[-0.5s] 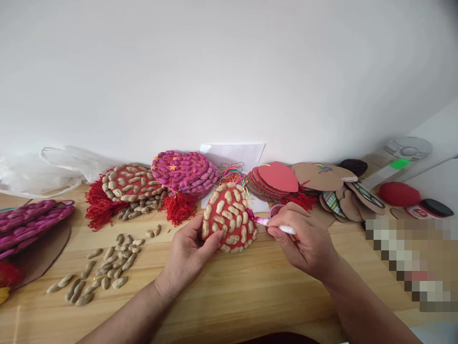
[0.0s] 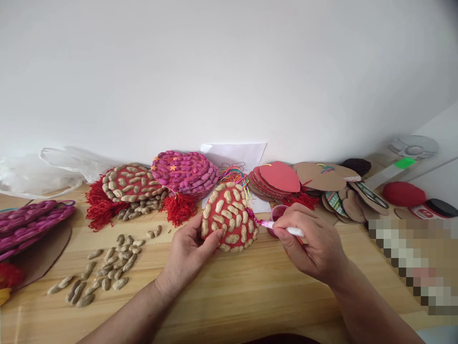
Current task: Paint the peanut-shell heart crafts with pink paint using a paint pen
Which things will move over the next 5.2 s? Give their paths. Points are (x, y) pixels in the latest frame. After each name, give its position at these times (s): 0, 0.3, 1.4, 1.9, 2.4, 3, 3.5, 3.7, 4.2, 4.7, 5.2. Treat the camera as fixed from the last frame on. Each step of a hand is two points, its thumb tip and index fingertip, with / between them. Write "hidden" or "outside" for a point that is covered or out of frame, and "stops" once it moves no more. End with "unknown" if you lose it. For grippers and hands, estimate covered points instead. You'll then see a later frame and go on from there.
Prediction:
left hand: (225, 231)/(221, 226) (224, 227)/(220, 223) (223, 228)/(219, 223) (221, 226)/(217, 224) (220, 226)/(218, 220) (224, 229)/(218, 222) (224, 228)/(218, 221) (223, 228)/(218, 222) (223, 227)/(218, 220) (219, 225)/(215, 219) (218, 223)/(215, 218)

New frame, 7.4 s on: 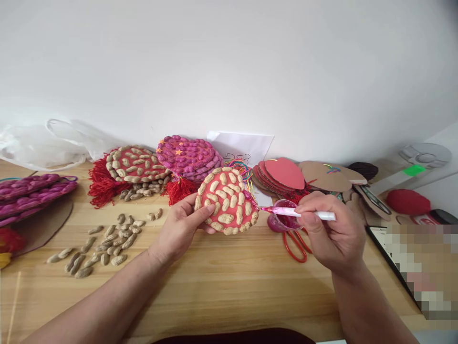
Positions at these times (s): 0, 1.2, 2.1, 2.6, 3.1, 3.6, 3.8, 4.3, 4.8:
right hand: (301, 213)/(297, 214) (294, 215)/(291, 216) (299, 213)/(296, 214) (306, 209)/(301, 211) (315, 207)/(306, 210) (300, 209)/(294, 212) (299, 209)/(294, 211) (299, 206)/(293, 210) (306, 203)/(299, 208)

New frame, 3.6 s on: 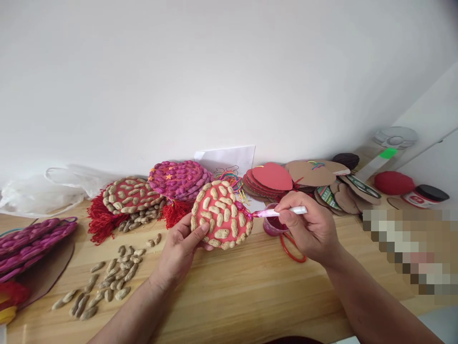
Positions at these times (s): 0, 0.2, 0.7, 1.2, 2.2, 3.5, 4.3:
right hand: (281, 211)/(278, 215) (282, 211)/(279, 214) (281, 208)/(278, 213) (286, 204)/(282, 210) (279, 216)/(277, 219) (289, 204)/(284, 212) (290, 203)/(284, 210)

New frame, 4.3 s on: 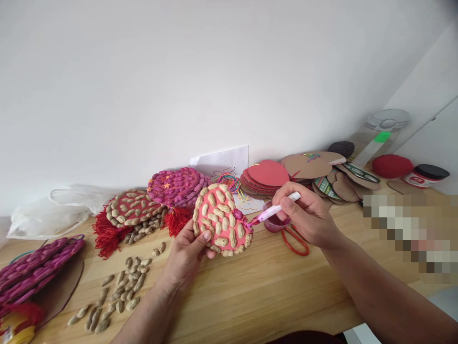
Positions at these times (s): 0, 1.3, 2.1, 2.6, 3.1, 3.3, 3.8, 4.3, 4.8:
red heart craft covered in peanut shells: (221, 221) (222, 223) (224, 224) (224, 223) (226, 225) (227, 227) (228, 229) stops
white and pink paint pen: (275, 209) (279, 209) (298, 194) (279, 210) (291, 200) (286, 202) (287, 212) (283, 214) (282, 214)
left hand: (215, 231)/(213, 221) (217, 233)/(214, 222) (216, 233)/(214, 223) (217, 231)/(214, 222) (219, 232)/(215, 223) (220, 233)/(217, 223) (221, 236)/(220, 224) stops
right hand: (283, 198)/(279, 206) (288, 199)/(283, 207) (306, 182)/(301, 194) (274, 206)/(280, 213) (286, 192)/(291, 202) (282, 194)/(288, 204) (298, 197)/(292, 208) (289, 202)/(287, 213) (292, 200)/(288, 212)

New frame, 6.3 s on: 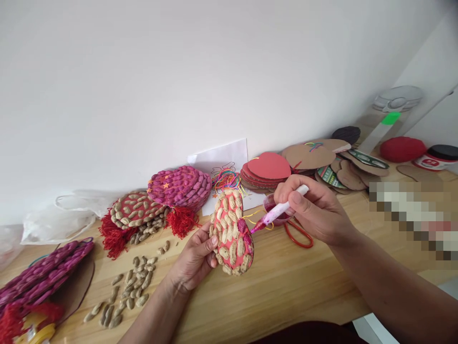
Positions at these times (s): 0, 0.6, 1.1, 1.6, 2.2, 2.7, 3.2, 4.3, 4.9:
red heart craft covered in peanut shells: (231, 232) (231, 234) (230, 231) (228, 230) (230, 232) (227, 226) stops

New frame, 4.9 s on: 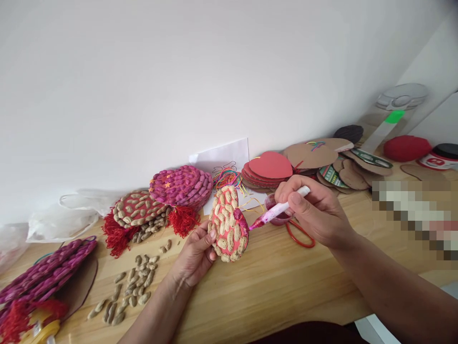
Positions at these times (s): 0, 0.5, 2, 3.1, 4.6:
white and pink paint pen: (280, 208) (279, 210) (279, 208) (279, 210) (283, 200)
right hand: (290, 194)/(286, 206) (290, 193)/(286, 205) (286, 198)/(283, 209) (287, 207)/(281, 212) (277, 193)/(283, 200)

